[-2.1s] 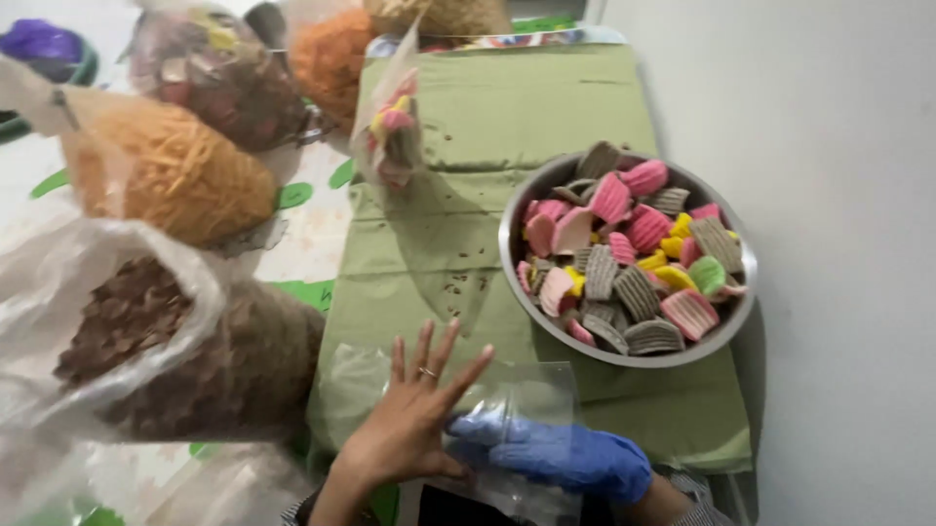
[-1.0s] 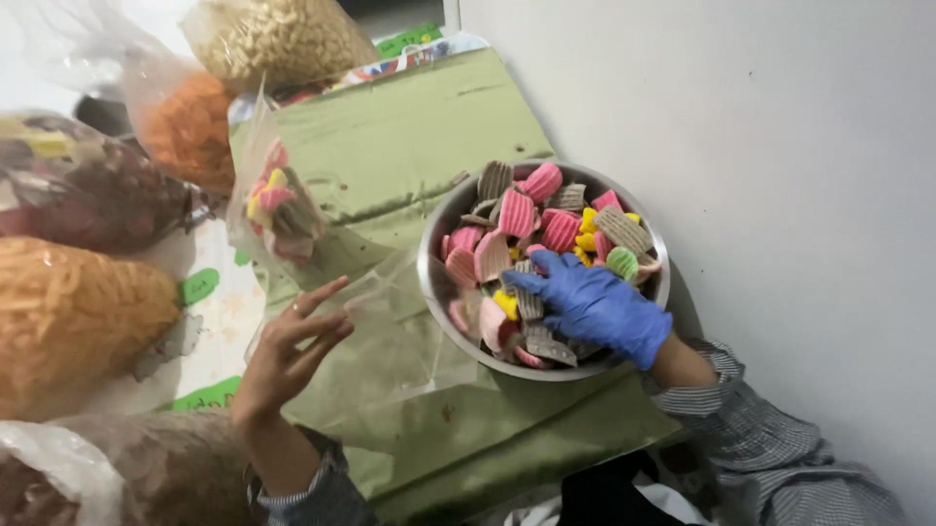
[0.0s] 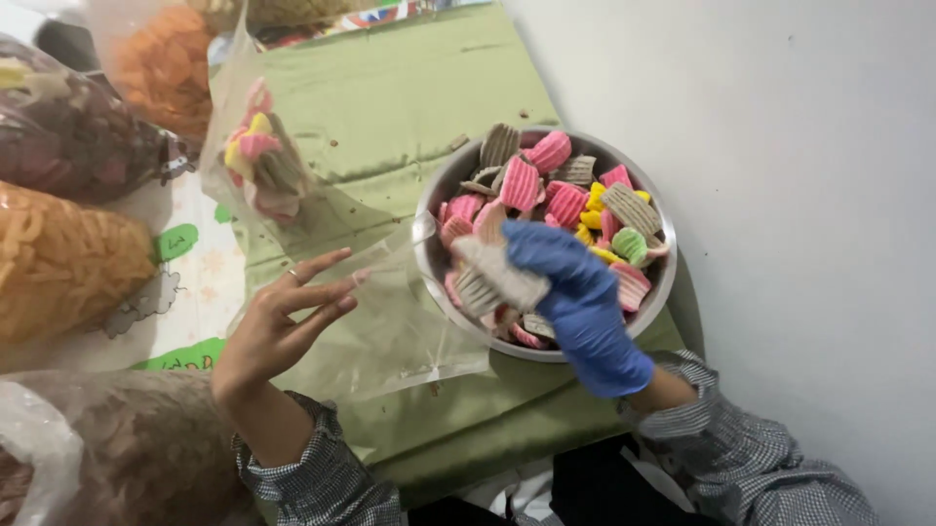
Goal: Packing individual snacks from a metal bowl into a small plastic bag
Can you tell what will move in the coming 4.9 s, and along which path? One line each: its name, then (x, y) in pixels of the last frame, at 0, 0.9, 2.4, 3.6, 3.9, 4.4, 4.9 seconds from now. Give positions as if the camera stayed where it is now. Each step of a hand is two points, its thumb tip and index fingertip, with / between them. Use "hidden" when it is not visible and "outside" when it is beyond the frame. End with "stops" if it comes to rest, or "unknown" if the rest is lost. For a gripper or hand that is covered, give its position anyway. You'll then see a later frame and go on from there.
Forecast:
small clear plastic bag: (398, 319) (404, 323) (419, 332) stops
grey ridged snack: (500, 273) (341, 341) hidden hidden hidden hidden hidden
small yellow and pink snack bunch: (620, 275) (610, 266) (424, 327) (370, 348) (372, 346) (360, 351) (362, 349)
pink and grey snack bunch: hidden hidden hidden (519, 305) (460, 316) (391, 356) (392, 354)
left hand: (351, 307)/(365, 286) (366, 304)/(377, 289) (377, 310)/(390, 300) (375, 318)/(388, 305) stops
right hand: (512, 281)/(513, 250) (598, 289)/(592, 238) (490, 316)/(464, 284) (549, 311)/(555, 310) (508, 332)/(477, 319) (621, 269)/(609, 218) (621, 266)/(604, 209)

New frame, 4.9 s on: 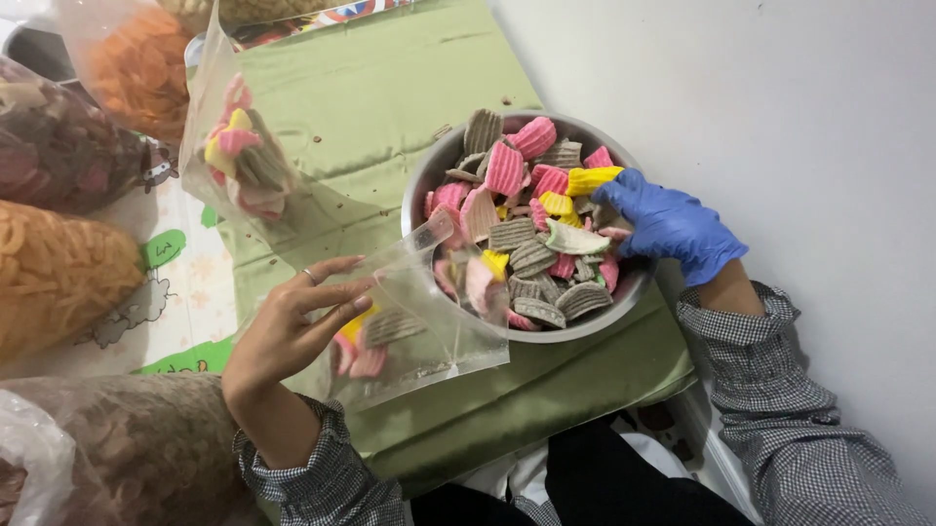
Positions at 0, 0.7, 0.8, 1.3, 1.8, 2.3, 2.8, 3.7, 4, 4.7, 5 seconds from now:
small clear plastic bag: (409, 321) (412, 319) (417, 318) (410, 323) (389, 273) (412, 317) (417, 317) (420, 333) (419, 335) (425, 328) (427, 329)
small yellow and pink snack bunch: (350, 335) (349, 340) (352, 340) (343, 347) (350, 305) (345, 343) (348, 348) hidden hidden hidden hidden
pink and grey snack bunch: (382, 340) (382, 344) (384, 343) (373, 344) (376, 322) (375, 341) (378, 344) hidden hidden hidden hidden
grey and cream snack bunch: (617, 231) (530, 257) (489, 293) (445, 315) (425, 259) (438, 315) (436, 323) hidden hidden hidden hidden
yellow and bright pink ridged snack bunch: (592, 180) (592, 180) (592, 180) (592, 180) (579, 191) (558, 217) (464, 292) (416, 357) (400, 364) (371, 346) (356, 364)
left hand: (362, 305)/(376, 293) (364, 306)/(380, 296) (364, 308)/(380, 299) (360, 309)/(376, 301) (329, 281)/(340, 271) (364, 305)/(381, 294) (372, 304)/(387, 293) (408, 308)/(415, 301) (409, 309)/(422, 295) (404, 298)/(419, 286) (419, 304)/(433, 286)
right hand: (608, 246)/(588, 191) (549, 259)/(530, 235) (514, 295)/(494, 288) (554, 225)/(531, 197) (578, 214)/(563, 193) (553, 232)/(536, 202) (476, 306)/(477, 266) (456, 349)/(436, 325) (429, 355)/(414, 336) (443, 339)/(432, 310) (442, 367)/(402, 342)

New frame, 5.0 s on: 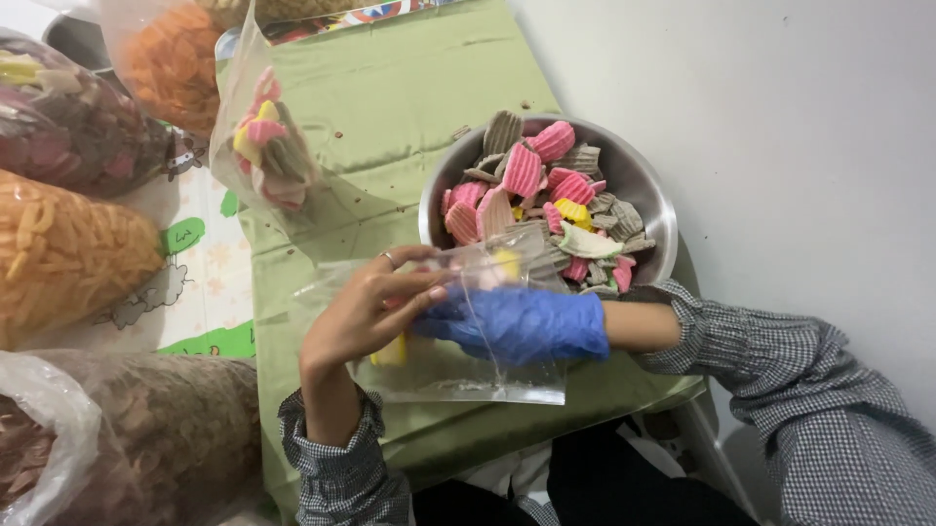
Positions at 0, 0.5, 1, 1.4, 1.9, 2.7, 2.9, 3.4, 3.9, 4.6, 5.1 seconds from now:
small clear plastic bag: (446, 321) (446, 311) (445, 290) (408, 268) (397, 262) (398, 264) (399, 264) (409, 247) (410, 262) (392, 258) (405, 267)
yellow and bright pink ridged snack bunch: (392, 343) (409, 327) (384, 284) (363, 268) (359, 269) (356, 269) (359, 270) (363, 261) (368, 271) (378, 293) (375, 298)
left hand: (439, 297)/(454, 280) (313, 338)/(341, 318) (306, 265)/(320, 253) (306, 255)/(322, 256) (307, 266)/(321, 266) (303, 270)/(315, 265) (303, 268)/(316, 261) (310, 262)/(297, 251) (430, 307)/(402, 229) (393, 265)/(389, 265) (399, 274)/(386, 275)
right hand: (459, 359)/(421, 333) (459, 319)/(424, 306) (415, 315)/(383, 289) (441, 308)/(406, 269) (450, 281)/(421, 260) (547, 266)/(523, 239) (525, 258)/(514, 222) (470, 254)/(468, 241) (455, 285)/(440, 266) (494, 237)/(478, 226) (555, 278)/(503, 210)

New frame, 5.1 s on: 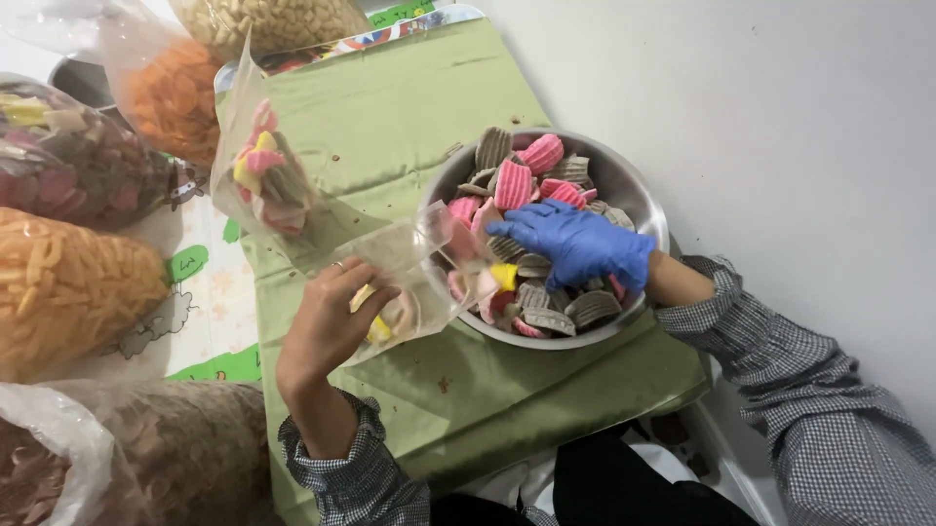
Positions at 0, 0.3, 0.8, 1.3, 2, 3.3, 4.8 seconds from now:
yellow and bright pink ridged snack bunch: (373, 316) (373, 319) (383, 329) (388, 338) (365, 330) (369, 339) (368, 341)
bunch of grey ridged snacks: (526, 257) (524, 250) (531, 226) (478, 267) (411, 308) (422, 317) (428, 319)
left hand: (396, 291)/(384, 293) (393, 294)/(389, 292) (403, 293)/(408, 284) (408, 302)/(414, 294) (380, 295)/(382, 295) (392, 308)/(399, 293) (388, 309)/(396, 299)
right hand: (551, 289)/(496, 225) (528, 268)/(510, 232) (530, 232)/(511, 188) (473, 281)/(478, 237) (550, 295)/(533, 263) (522, 195)/(488, 177) (519, 233)/(500, 195)

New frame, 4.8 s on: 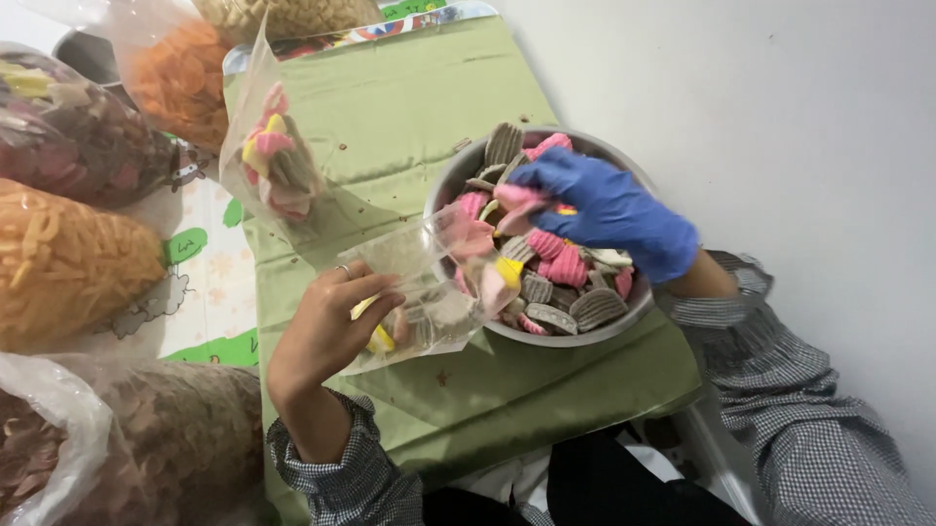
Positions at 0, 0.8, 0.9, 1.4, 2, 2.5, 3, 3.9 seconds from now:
yellow and bright pink ridged snack bunch: (374, 329) (379, 338) (380, 340) (376, 358) (356, 309) (360, 306) (358, 303) (374, 316)
bunch of pale pink ridged snacks: (519, 205) (492, 273) (494, 272) (453, 275) (452, 253) (432, 262) (396, 249) (396, 262)
left hand: (396, 298)/(404, 288) (398, 296)/(403, 282) (400, 298)/(404, 283) (416, 305)/(412, 277) (318, 272)/(328, 282) (305, 280)/(313, 256) (302, 277)/(315, 259) (311, 282)/(331, 263)
right hand: (530, 228)/(514, 189) (500, 289)/(495, 253) (499, 285)/(500, 253) (458, 282)/(462, 255) (460, 256)/(457, 225) (444, 270)/(436, 243) (444, 262)/(417, 232) (444, 291)/(408, 273)

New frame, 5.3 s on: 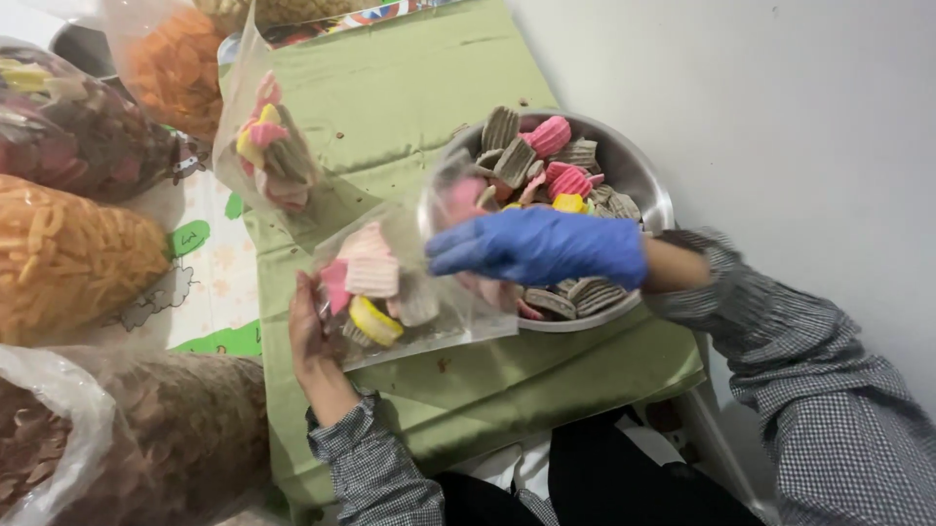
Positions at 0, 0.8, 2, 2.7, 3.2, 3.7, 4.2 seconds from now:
small clear plastic bag: (409, 278) (402, 285) (380, 263) (398, 272) (408, 272) (409, 271) (411, 278)
bunch of grey ridged snacks: (415, 302) (401, 319) (385, 298) (405, 301) (406, 302) (406, 303) (405, 313)
bunch of pale pink ridged snacks: (369, 266) (356, 278) (341, 260) (361, 263) stops
grey ridged snack: (515, 162) (517, 167) hidden (434, 276) (436, 282) (432, 289) hidden
pale pink ridged snack: hidden hidden (539, 163) (533, 160) (492, 228) (431, 246) (407, 276)
left hand: (301, 270)/(336, 265) (291, 271)/(326, 282) (284, 277)/(317, 269) (289, 274)/(327, 274) stops
right hand: (470, 272)/(431, 269) (520, 170)/(509, 157) (524, 189)/(515, 171) (533, 173)/(540, 154) (492, 226)/(495, 209) (436, 243)/(459, 209) (458, 276)/(431, 264)

